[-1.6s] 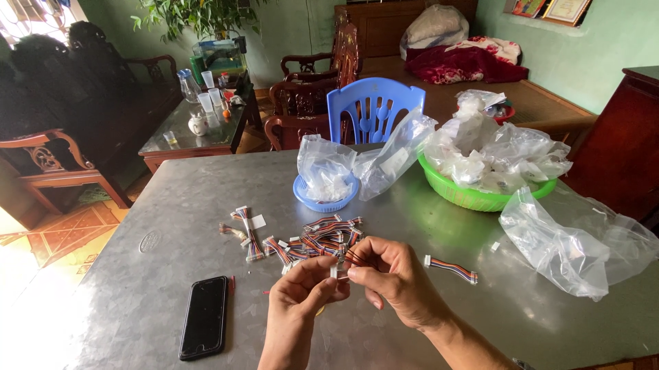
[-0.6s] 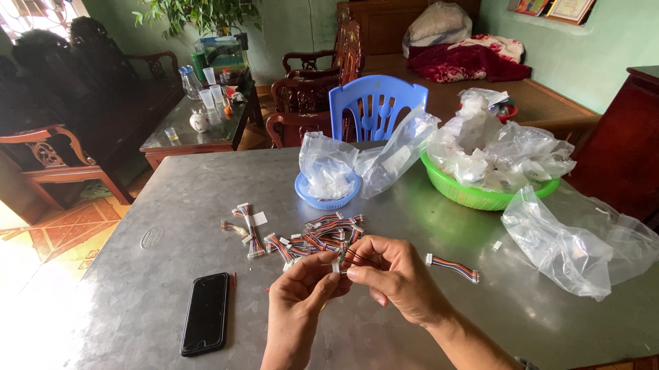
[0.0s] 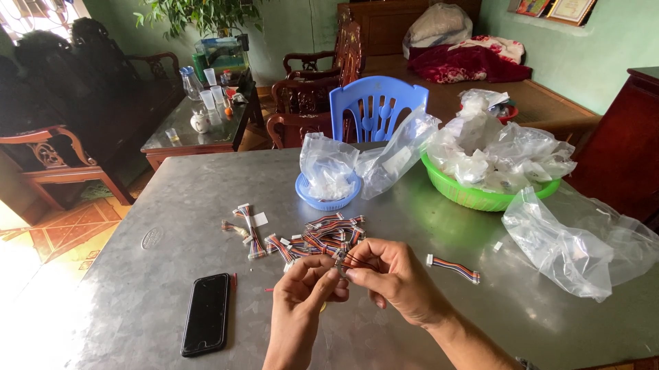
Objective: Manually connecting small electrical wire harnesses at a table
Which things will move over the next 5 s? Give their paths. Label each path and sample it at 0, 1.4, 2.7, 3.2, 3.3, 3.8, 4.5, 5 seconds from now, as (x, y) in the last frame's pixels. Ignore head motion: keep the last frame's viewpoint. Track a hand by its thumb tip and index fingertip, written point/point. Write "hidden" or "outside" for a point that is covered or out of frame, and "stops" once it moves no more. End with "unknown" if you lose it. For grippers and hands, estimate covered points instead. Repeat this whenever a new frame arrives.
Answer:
right hand: (347, 273)/(349, 276) (353, 274)/(360, 278) (348, 274)/(351, 278) (356, 269)/(367, 275) (356, 270)/(371, 275) (355, 274)/(369, 278) (351, 271)/(357, 274) (346, 274)/(356, 279)

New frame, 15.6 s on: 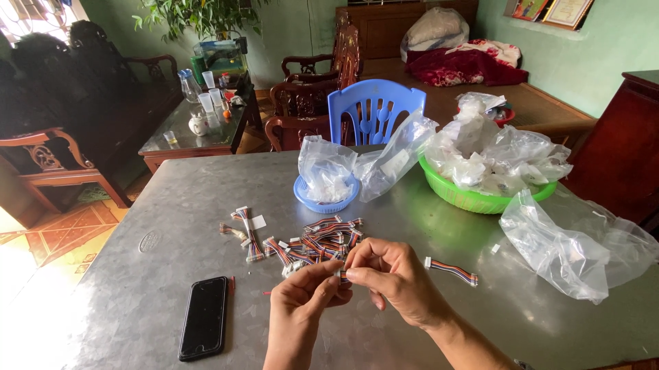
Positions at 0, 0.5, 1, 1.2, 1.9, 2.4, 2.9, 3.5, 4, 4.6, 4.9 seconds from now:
multicolored wire harness with white plug: (347, 274) (347, 267) (401, 244) (441, 255) (451, 258) stops
multicolored wire harness: hidden hidden hidden hidden (317, 260) (335, 252) (334, 262) (348, 276) (356, 281) (341, 269) (335, 270)
left hand: (337, 279)/(341, 263) (329, 279)/(335, 267) (319, 316)/(302, 294) (322, 303)/(319, 298) (304, 294)/(306, 291) (305, 288)/(302, 279) (334, 289)/(341, 291) (349, 296)/(349, 308) (357, 302)/(358, 311) (333, 284)/(343, 289) (329, 281)/(339, 289)
right hand: (347, 272)/(356, 281) (338, 276)/(350, 285) (392, 248)/(396, 250) (430, 255)/(444, 262) (318, 269)/(331, 276) (332, 248)/(343, 256) (327, 279)/(331, 286) (339, 270)/(349, 269) (349, 258)/(360, 266) (335, 277)/(342, 281) (335, 276)/(349, 283)

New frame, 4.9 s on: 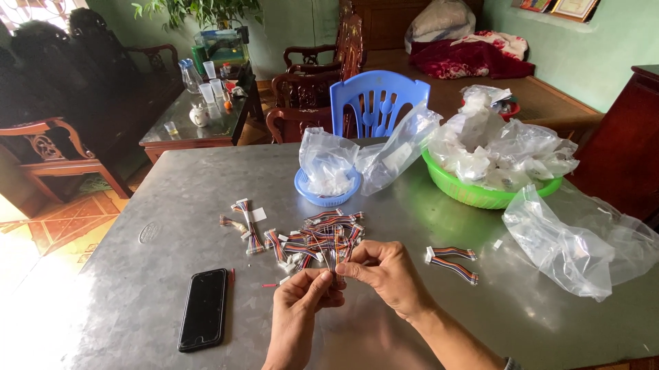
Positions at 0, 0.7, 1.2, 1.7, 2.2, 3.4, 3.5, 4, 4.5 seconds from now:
multicolored wire harness: (335, 263) (374, 239) (376, 231) (372, 243) (361, 258) (358, 265) (354, 266) (353, 261) (357, 253)
small white connector housing: hidden (304, 280) (313, 274) (323, 266) (324, 261) (332, 265) (331, 268) (335, 269) (335, 264)
left hand: (328, 273)/(338, 282) (316, 279)/(322, 272) (330, 285)/(325, 286) (326, 268)/(329, 260) (326, 265)/(328, 253) (337, 272)/(335, 259) (335, 272)/(332, 261) (330, 266)/(333, 271) (335, 270)/(336, 258)
right hand: (334, 269)/(348, 276) (365, 235)/(366, 243) (366, 245)/(364, 245) (352, 255)/(358, 259) (348, 268)/(357, 275) (346, 273)/(346, 279) (340, 279)/(342, 278) (340, 271)/(344, 276) (347, 264)/(351, 268)

